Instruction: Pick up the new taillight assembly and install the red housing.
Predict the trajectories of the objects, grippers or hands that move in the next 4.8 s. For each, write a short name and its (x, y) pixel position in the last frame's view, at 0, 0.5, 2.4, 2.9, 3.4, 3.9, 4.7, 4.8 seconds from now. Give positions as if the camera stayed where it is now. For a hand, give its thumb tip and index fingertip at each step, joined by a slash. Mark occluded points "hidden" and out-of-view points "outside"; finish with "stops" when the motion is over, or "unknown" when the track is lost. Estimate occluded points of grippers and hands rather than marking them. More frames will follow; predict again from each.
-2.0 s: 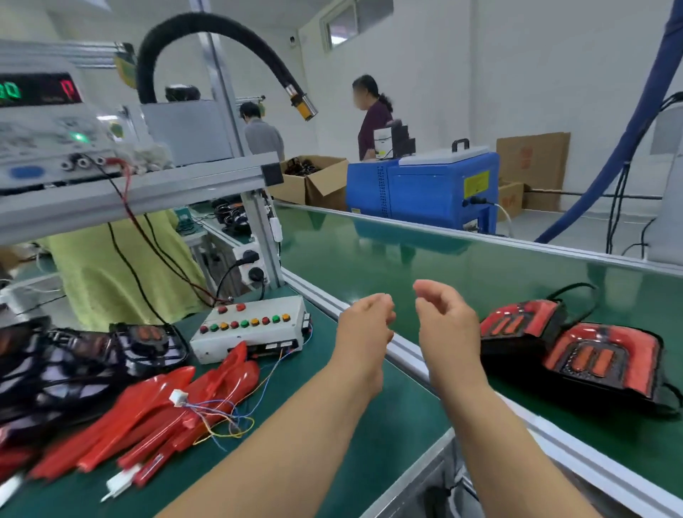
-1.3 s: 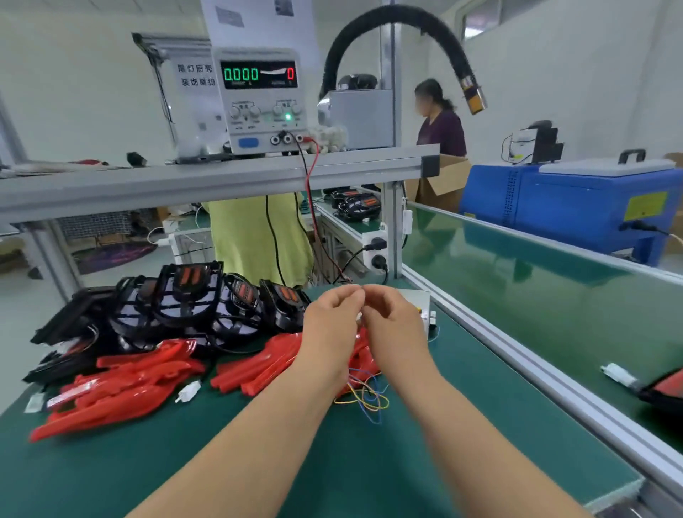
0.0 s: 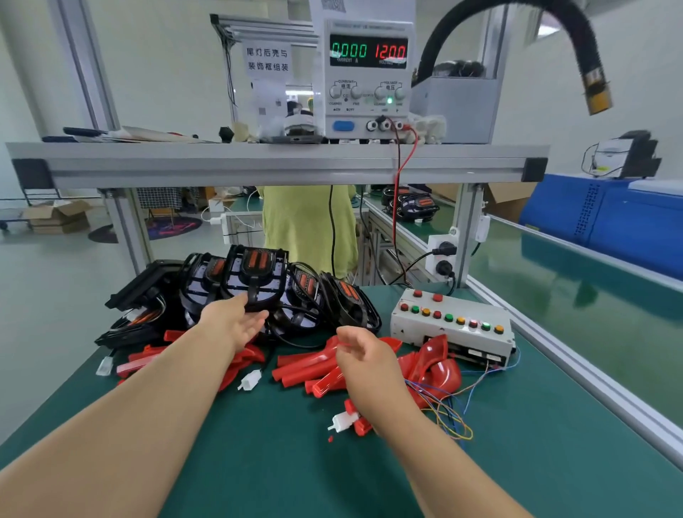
black taillight assembly with cable: (254, 277) (253, 273) (309, 445) (310, 473) (309, 434) (321, 385) (313, 428) (311, 422)
right hand: (343, 351)/(334, 326) (322, 352)/(316, 331) (347, 367)/(316, 372) (336, 386)/(309, 398) (354, 354)/(326, 370) (368, 348)/(343, 364) (352, 363)/(327, 378) (348, 368)/(328, 383)

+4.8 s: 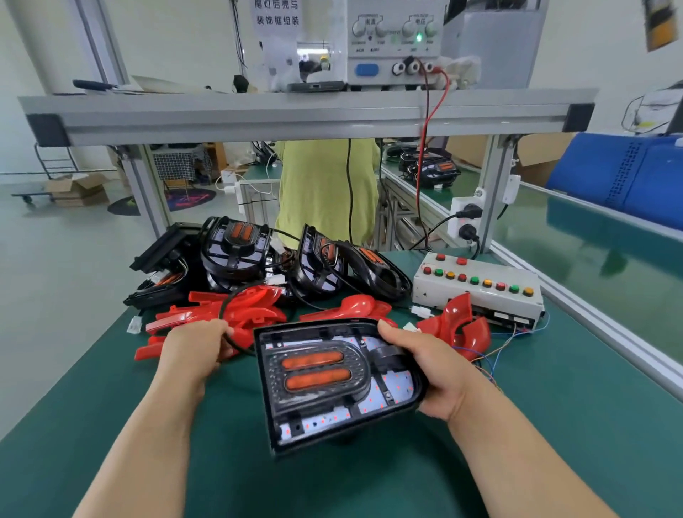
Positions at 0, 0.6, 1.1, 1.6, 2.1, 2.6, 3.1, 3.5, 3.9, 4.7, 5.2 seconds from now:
black taillight assembly with cable: (335, 379) (344, 371) (335, 385) (343, 390) (347, 391) stops
curved red housing piece: (456, 317) (456, 317) (456, 317) (449, 322) (445, 326) (444, 327) (458, 299) (466, 286) (460, 288) (429, 308) (394, 313)
curved red housing piece: hidden hidden hidden (418, 338) (418, 338) (421, 335) (422, 318) (427, 312) (399, 298) (361, 307) (350, 320)
colored test wires with white connector: (486, 369) (486, 369) (486, 369) (486, 369) (486, 369) (461, 356) (464, 366) (454, 377) stops
left hand: (227, 331)/(234, 337) (249, 341)/(237, 366) (298, 320)/(298, 337) (309, 319)/(300, 351) (315, 317)/(318, 339) (315, 317)/(319, 340) (315, 317)/(321, 335) (317, 315)/(321, 335) (312, 310)/(318, 319) (322, 307)/(331, 336) (326, 306)/(331, 296)
right hand: (373, 326)/(352, 342) (381, 318)/(399, 346) (378, 334)/(364, 334) (429, 289)/(424, 303) (459, 303)/(466, 298) (467, 299)/(477, 302) (468, 282)/(472, 273) (487, 261)/(486, 249) (485, 282)/(487, 268) (437, 288)/(434, 280) (406, 297)/(409, 290)

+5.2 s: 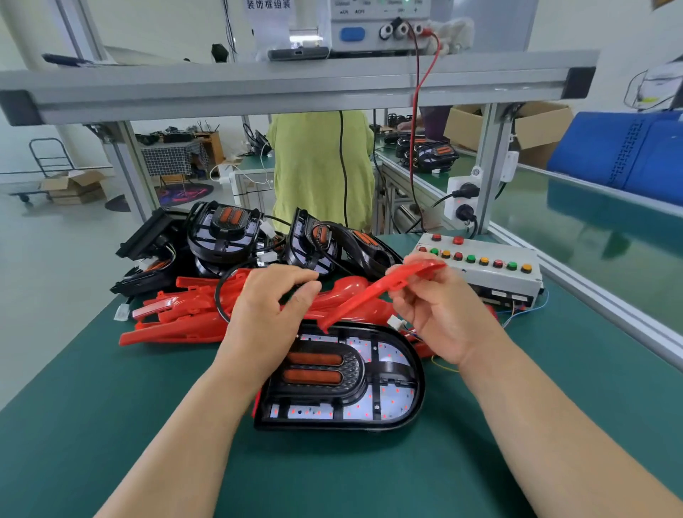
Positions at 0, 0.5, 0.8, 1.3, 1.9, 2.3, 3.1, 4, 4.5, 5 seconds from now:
black taillight assembly with cable: (337, 376) (337, 376) (339, 379) (343, 357) (359, 303) (352, 309) (350, 307) (359, 299) stops
curved red housing piece: (382, 286) (348, 297) (339, 317) (331, 305) (358, 320) (358, 324) (360, 326) (365, 317) stops
left hand: (314, 284)/(319, 274) (336, 307)/(347, 291) (340, 334)/(341, 306) (329, 318)/(331, 292) (348, 331)/(358, 301) (356, 340)/(363, 308) (365, 338)/(371, 310) (309, 293)/(326, 324) (320, 320)/(335, 334) (332, 332)/(342, 311)
right hand: (397, 273)/(399, 264) (369, 303)/(368, 276) (381, 352)/(408, 351) (377, 291)/(392, 312) (410, 266)/(374, 277) (402, 268)/(366, 282) (389, 279)/(363, 283) (394, 289)/(377, 276) (389, 293)/(377, 278) (404, 265)/(378, 274)

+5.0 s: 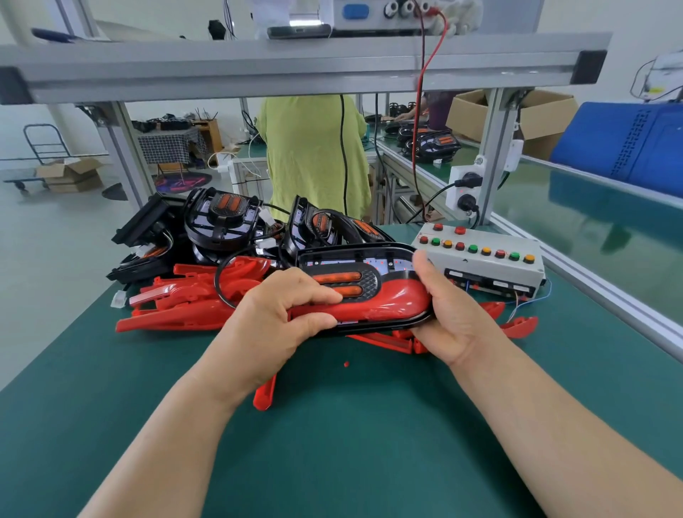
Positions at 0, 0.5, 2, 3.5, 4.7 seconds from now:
black taillight assembly with cable: (360, 288) (360, 290) (362, 287) (379, 276) (384, 276)
curved red housing piece: (365, 308) (364, 309) (367, 310) (390, 300) (394, 300)
curved red housing piece: (266, 387) (266, 387) (266, 387) (266, 387) (308, 349)
left hand: (332, 320)/(342, 299) (327, 318)/(348, 300) (313, 311)/(329, 325) (271, 296)/(263, 323) (296, 347)/(311, 341)
right hand: (406, 253)/(378, 263) (425, 252)/(388, 259) (395, 280)/(382, 264) (436, 244)/(406, 248) (441, 244)/(402, 248)

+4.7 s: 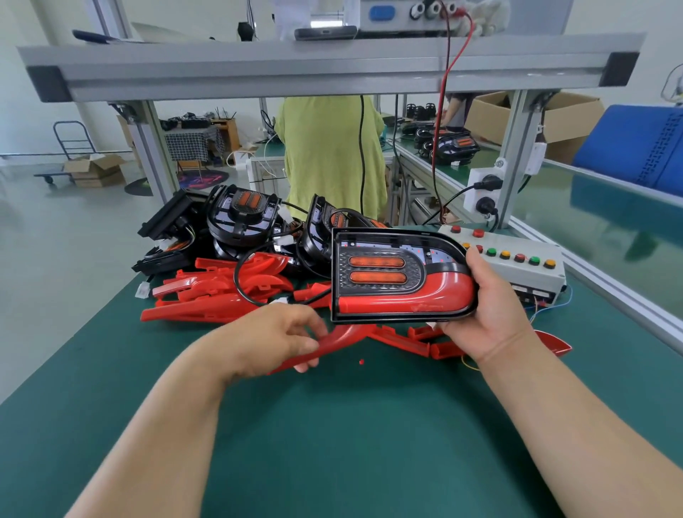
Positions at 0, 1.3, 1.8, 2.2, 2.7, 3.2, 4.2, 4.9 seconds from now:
black taillight assembly with cable: (401, 276) (374, 310) (363, 324) (363, 326) (361, 330) (359, 326) (357, 333) (360, 335)
curved red housing piece: (411, 300) (391, 332) (380, 344) (376, 348) (374, 351) (371, 345) (369, 349) (372, 353)
curved red housing piece: hidden (199, 306) (344, 256) (356, 279) (357, 284) (331, 259) (347, 283) (353, 292)
curved red housing piece: (326, 344) (309, 348) hidden hidden hidden hidden hidden hidden
curved red housing piece: (197, 310) (197, 334) stops
left hand: (313, 342)/(327, 337) (161, 303)/(171, 299) (318, 254)/(335, 235) (333, 277)/(346, 261) (332, 288)/(350, 264) (310, 269)/(326, 248) (323, 287)/(340, 271) (331, 297)/(346, 285)
right hand: (461, 246)/(420, 248) (430, 257)/(395, 268) (417, 266)/(386, 275) stops

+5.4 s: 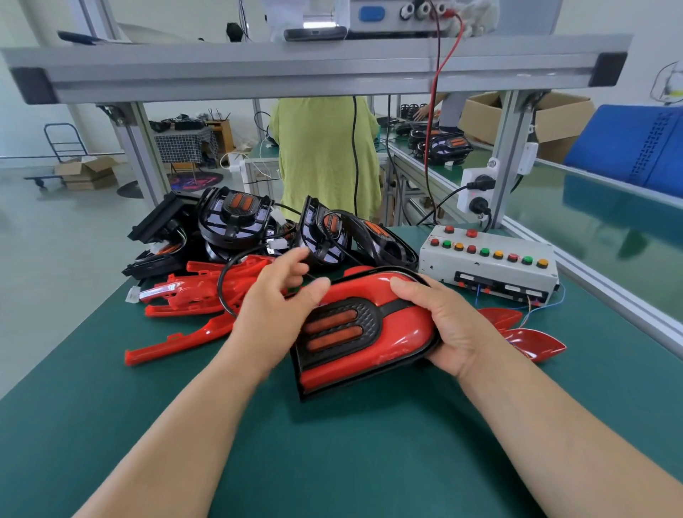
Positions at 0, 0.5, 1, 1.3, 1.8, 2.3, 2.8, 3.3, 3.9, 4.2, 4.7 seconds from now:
curved red housing piece: (352, 290) (354, 285) (354, 292) (352, 290) (352, 290) (352, 286) (328, 260) (350, 290) (350, 293) (352, 295) (356, 290)
left hand: (324, 282)/(318, 251) (303, 287)/(325, 296) (306, 298)/(321, 301) (303, 298)/(312, 298) (312, 286)/(323, 283) (318, 294)/(327, 279) (293, 272)/(305, 252) (317, 294)/(332, 277) (318, 300)/(333, 283) (322, 302)/(339, 285) (326, 287)/(331, 264)
right hand: (387, 289)/(378, 279) (391, 285)/(381, 277) (390, 295)/(376, 292) (390, 293)/(379, 292) (391, 289)/(371, 287) (405, 260)/(370, 285) (409, 264)/(382, 282) (409, 263)/(381, 283) (410, 263)/(381, 282) (397, 269)/(376, 290) (389, 297)/(379, 290)

